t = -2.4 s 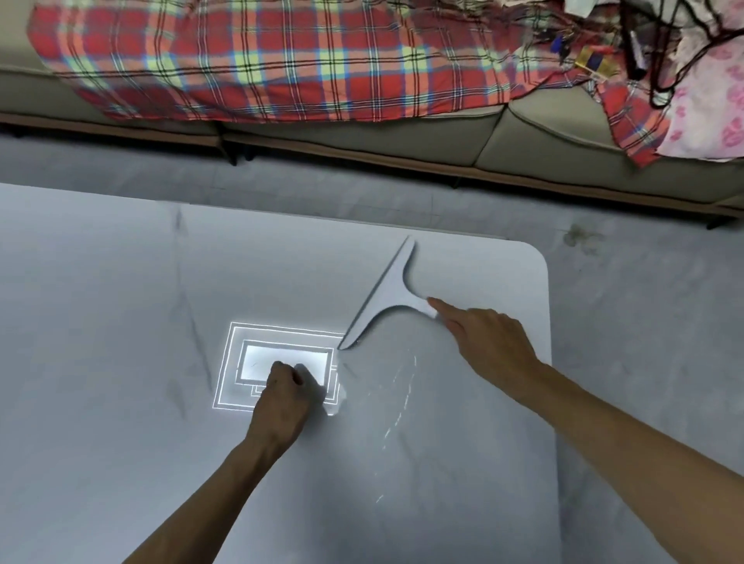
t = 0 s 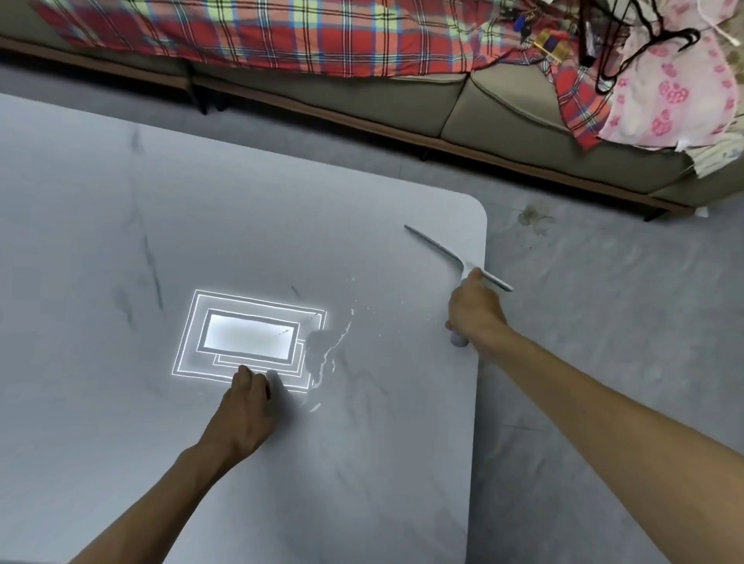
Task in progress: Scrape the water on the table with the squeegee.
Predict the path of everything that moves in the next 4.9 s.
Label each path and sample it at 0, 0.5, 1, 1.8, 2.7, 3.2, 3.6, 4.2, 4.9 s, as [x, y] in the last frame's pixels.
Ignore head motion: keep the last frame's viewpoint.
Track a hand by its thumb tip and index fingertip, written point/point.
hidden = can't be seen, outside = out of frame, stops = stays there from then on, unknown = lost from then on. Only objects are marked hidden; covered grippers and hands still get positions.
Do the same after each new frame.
white squeegee: hidden hidden [379, 307] [337, 369] [95, 509] [285, 417] [291, 377] [355, 367] [437, 380]
left hand: [257, 415]/[263, 401] [244, 445]/[253, 430] [248, 453]/[251, 437] [207, 494]/[217, 478] [95, 551]/[93, 539] [197, 507]/[199, 495] [215, 500]/[216, 492] [246, 531]/[251, 520] outside/[260, 551]

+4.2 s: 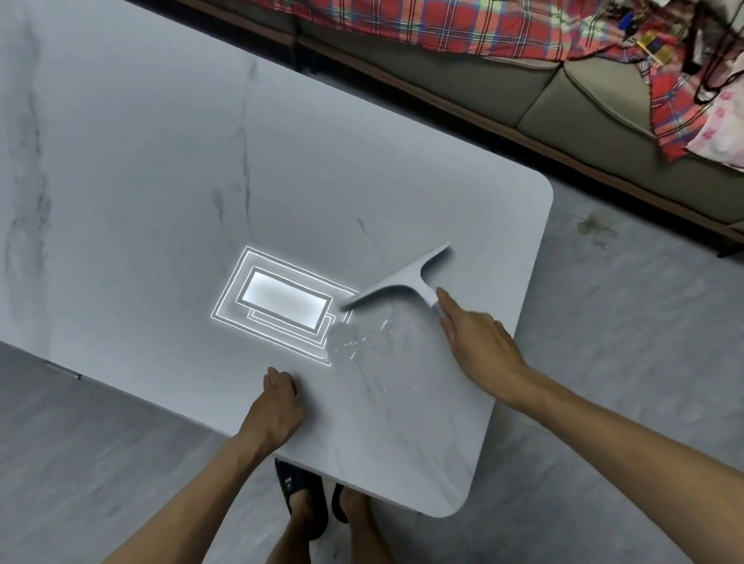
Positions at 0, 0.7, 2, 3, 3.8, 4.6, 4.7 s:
white squeegee: [414, 279] [483, 310] [373, 368] [381, 420] [198, 405] [412, 407] [432, 419]
left hand: [286, 406]/[291, 398] [285, 441]/[293, 428] [227, 456]/[230, 443] [273, 456]/[271, 445] [175, 438]/[175, 434] [309, 437]/[306, 434] [315, 432]/[311, 429]
right hand: [444, 311]/[437, 281] [489, 334]/[492, 310] [390, 419]/[387, 372] [424, 448]/[408, 413] [247, 398]/[219, 385] [460, 453]/[448, 414] [478, 468]/[466, 427]

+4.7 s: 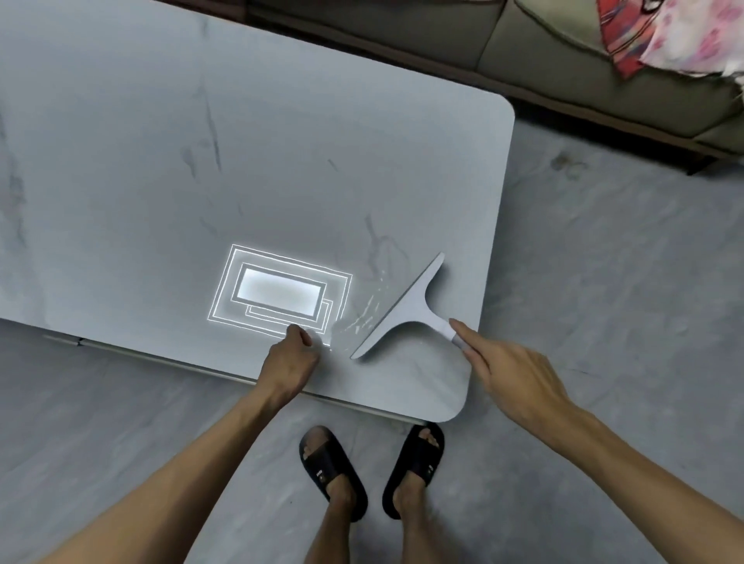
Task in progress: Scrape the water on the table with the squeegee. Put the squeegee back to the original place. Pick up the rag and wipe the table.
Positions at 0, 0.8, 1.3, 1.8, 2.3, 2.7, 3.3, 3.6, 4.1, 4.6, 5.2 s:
white squeegee: [418, 310] [425, 270] outside hidden hidden hidden outside outside outside outside outside
left hand: [313, 347]/[308, 347] [408, 285]/[407, 305] outside unknown
right hand: [466, 345]/[451, 312] [476, 306]/[458, 334] outside unknown

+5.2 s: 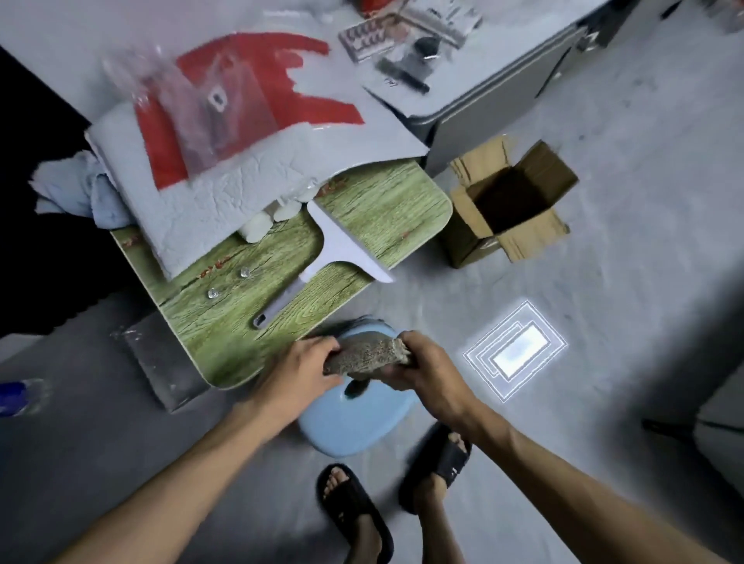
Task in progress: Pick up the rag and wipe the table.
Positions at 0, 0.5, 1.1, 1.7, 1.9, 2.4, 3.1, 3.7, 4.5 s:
gray-brown rag: [367, 355] outside outside outside outside outside outside outside outside
left hand: [346, 376]/[340, 350] outside outside outside outside outside outside outside outside
right hand: [383, 365]/[401, 367] outside outside outside outside outside outside outside outside

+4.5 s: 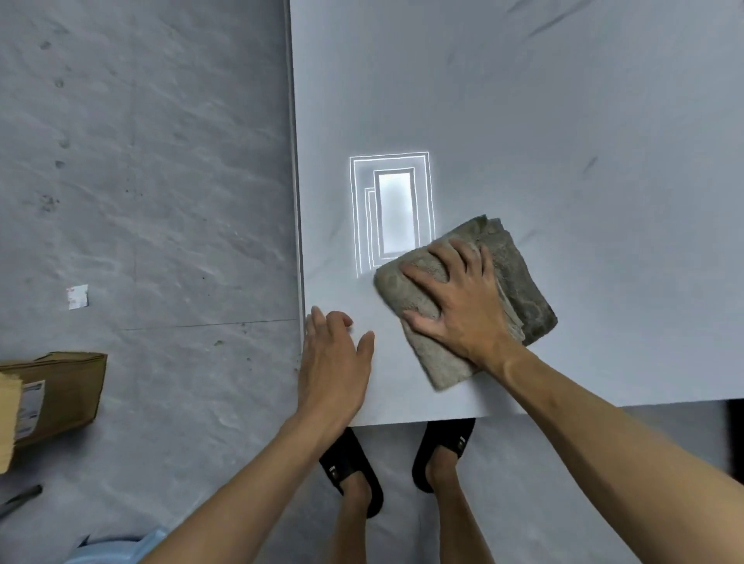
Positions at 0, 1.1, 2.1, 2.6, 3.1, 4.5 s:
gray-brown rag: [465, 299] [647, 332] [392, 371] [681, 346] [399, 320] [415, 379]
left hand: [367, 330]/[352, 323] [429, 361]/[418, 356] [336, 408]/[326, 387] [411, 388]/[400, 373] [336, 341]/[327, 339] [333, 421]/[328, 401]
right hand: [416, 308]/[421, 266] [599, 336]/[601, 292] [358, 409]/[333, 371] [645, 334]/[677, 308] [347, 355]/[341, 307] [384, 370]/[411, 343]

